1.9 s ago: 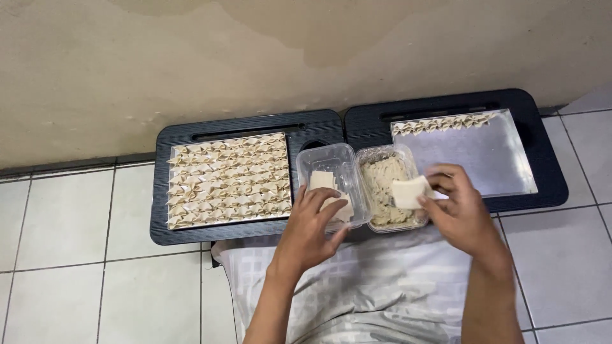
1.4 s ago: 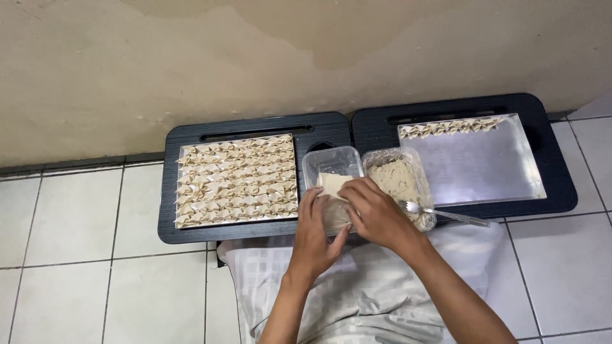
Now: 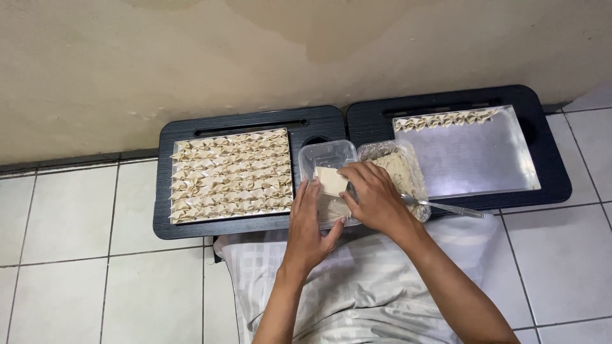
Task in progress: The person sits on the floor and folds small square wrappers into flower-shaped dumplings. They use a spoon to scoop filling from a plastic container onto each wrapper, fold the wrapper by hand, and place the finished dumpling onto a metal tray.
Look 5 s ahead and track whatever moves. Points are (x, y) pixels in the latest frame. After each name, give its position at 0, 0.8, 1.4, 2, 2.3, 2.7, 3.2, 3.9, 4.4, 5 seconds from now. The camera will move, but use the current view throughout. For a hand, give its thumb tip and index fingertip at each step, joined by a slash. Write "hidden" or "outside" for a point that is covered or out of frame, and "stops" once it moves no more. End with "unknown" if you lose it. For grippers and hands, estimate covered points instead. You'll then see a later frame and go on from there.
square dumpling wrapper: hidden hidden hidden (335, 185) (339, 198) (337, 194) (341, 198) (346, 203) (353, 191) (372, 192)
left hand: (345, 220)/(322, 183) (345, 220)/(322, 183) (344, 220)/(322, 184) (345, 220)/(323, 184) (336, 203)/(335, 203) (340, 203)/(340, 207) (341, 207)/(346, 208) (341, 213)/(349, 213) (316, 206)/(326, 209) (319, 186)/(321, 178)
right hand: (345, 195)/(339, 174) (337, 199)/(335, 180) (340, 198)/(336, 180) (345, 185)/(336, 172) (346, 195)/(340, 184) (344, 213)/(343, 195) (344, 213)/(346, 195) (343, 217)/(346, 195) (364, 195)/(368, 177) (388, 195)/(396, 175)

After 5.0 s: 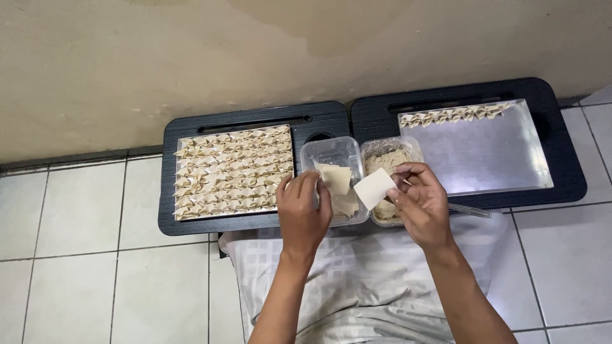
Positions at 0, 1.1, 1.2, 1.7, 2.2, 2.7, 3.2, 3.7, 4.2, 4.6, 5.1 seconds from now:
square dumpling wrapper: (375, 188) (357, 198) (355, 198) (356, 199) (358, 199) (360, 200) (362, 203) (365, 205) (363, 204) (362, 203) (372, 212)
metal fork: (459, 208) (459, 208) (459, 208) (446, 199) (447, 200) (441, 197) (431, 196) (434, 198) (444, 198) (457, 196) (438, 204)
left hand: (320, 183)/(322, 174) (349, 198)/(364, 199) (351, 199)/(364, 201) (352, 200)/(362, 204) (356, 197)/(365, 201) (356, 199)/(365, 203) (359, 201)/(367, 205) (362, 205)/(370, 206) (359, 205)/(367, 208) (357, 204)/(366, 208) (357, 212)/(373, 222)
right hand: (391, 191)/(399, 170) (421, 200)/(426, 178) (439, 200)/(442, 180) (447, 206)/(443, 203) (456, 203)/(441, 204) (450, 200)/(445, 207) (438, 204)/(432, 208) (444, 194)/(439, 203) (444, 201)/(446, 211) (449, 202)/(443, 198) (431, 211)/(418, 203)

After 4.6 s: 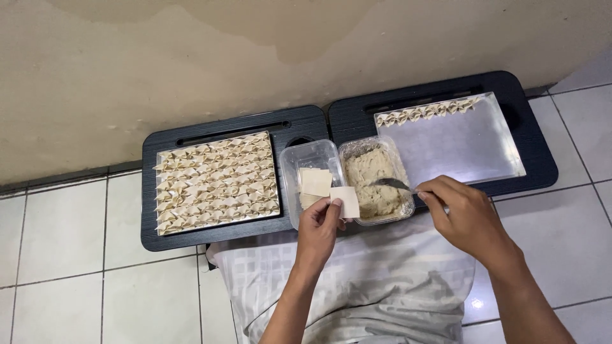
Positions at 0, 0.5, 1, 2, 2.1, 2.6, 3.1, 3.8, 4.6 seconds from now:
metal fork: (413, 190) (397, 199) (399, 197) (409, 202) (408, 202) (409, 202) (408, 200) (411, 200) (412, 208)
left hand: (339, 203)/(349, 207) (338, 211)/(354, 220) (337, 213)/(355, 220) (341, 208)/(352, 216) (340, 209)/(352, 217) (344, 211)/(362, 218) (339, 212)/(358, 210) (334, 214)/(350, 219) (341, 211)/(349, 229)
right hand: (426, 196)/(420, 192) (410, 205)/(397, 198) (418, 202)/(400, 194) (443, 208)/(416, 200) (443, 213)/(414, 202) (443, 212)/(417, 202) (444, 207)/(419, 202) (449, 212)/(418, 203) (450, 218)/(420, 208)

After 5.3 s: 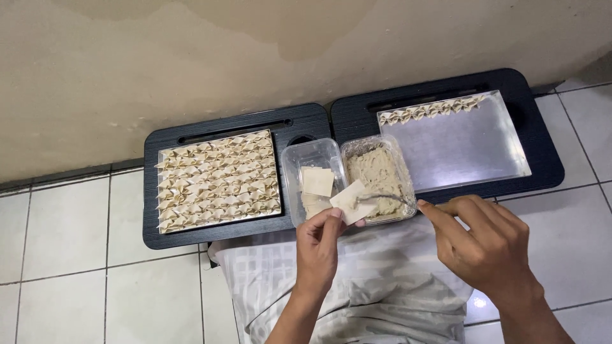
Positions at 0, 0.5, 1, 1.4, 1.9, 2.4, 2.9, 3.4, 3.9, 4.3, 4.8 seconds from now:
square dumpling wrapper: (353, 203) (354, 206) (356, 206) (354, 205) (352, 205) (343, 198) (334, 199) (337, 203) (346, 203) stops
metal fork: (413, 203) (413, 207) (409, 206) (412, 200) (416, 207) (427, 197) (415, 192) (411, 196) (412, 199) (400, 202) (405, 200)
left hand: (339, 215)/(352, 221) (337, 216)/(350, 209) (339, 211)/(356, 215) (339, 209)/(360, 209) (338, 208)/(352, 222) (331, 204)/(344, 211) (325, 203)/(337, 206) (330, 205)/(339, 201) (336, 202)/(347, 212) (334, 204)/(346, 213) (333, 206)/(344, 221)
right hand: (447, 211)/(428, 208) (448, 216)/(421, 209) (444, 221)/(415, 206) (449, 219)/(418, 201) (456, 211)/(426, 205) (446, 206)/(439, 196) (434, 195)/(431, 199) (422, 194)/(428, 205) (420, 202)/(413, 196) (413, 207)/(407, 202) (436, 210)/(408, 199)

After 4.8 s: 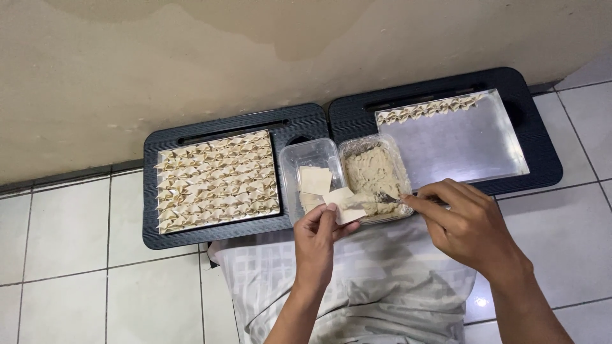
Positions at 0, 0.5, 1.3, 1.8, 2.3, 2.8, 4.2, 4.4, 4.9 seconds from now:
metal fork: (404, 200) (408, 205) (415, 204) (411, 209) (415, 204) (416, 207) (418, 206) (418, 204) (421, 209)
left hand: (332, 206)/(342, 221) (337, 215)/(348, 218) (339, 212)/(353, 222) (335, 214)/(349, 214) (331, 212)/(350, 212) (338, 217)/(349, 207) (334, 212)/(351, 213) (335, 216)/(350, 216) (333, 207)/(344, 227)
right hand: (435, 209)/(406, 199) (450, 213)/(419, 202) (453, 218)/(423, 208) (440, 221)/(419, 211) (449, 219)/(422, 207) (452, 209)/(431, 211) (452, 220)/(429, 209) (454, 212)/(431, 206) (456, 222)/(430, 211)

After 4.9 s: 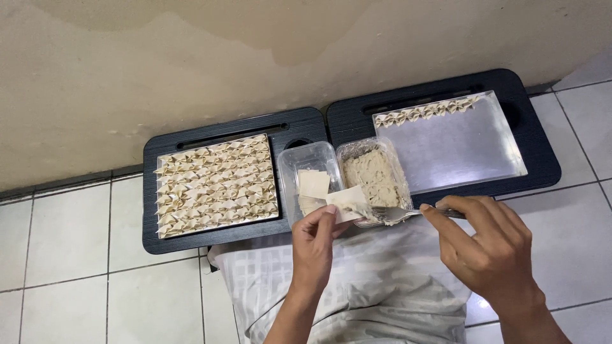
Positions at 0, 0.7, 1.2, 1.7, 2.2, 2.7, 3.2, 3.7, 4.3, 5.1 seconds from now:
square dumpling wrapper: (347, 204) (340, 202) (341, 206) (344, 210) (345, 211) (341, 212) (343, 212) (345, 215) (338, 215) (340, 218)
metal fork: (420, 212) (422, 198) (435, 206) stops
left hand: (332, 210)/(343, 230) (324, 207)/(340, 210) (325, 210)/(340, 207) (329, 213)/(345, 206) (353, 230)/(353, 208) (347, 220)/(354, 210) (348, 220)/(356, 210) (345, 219)/(355, 215) (350, 223)/(355, 220) (349, 225)/(352, 219)
right hand: (456, 224)/(429, 213) (436, 207)/(417, 191) (396, 211)/(393, 196) (361, 221)/(363, 221) (360, 214)/(364, 210) (358, 213)/(360, 209) (355, 216)/(359, 203) (358, 212)/(359, 203) (355, 217)/(355, 207) (356, 217)/(353, 202)

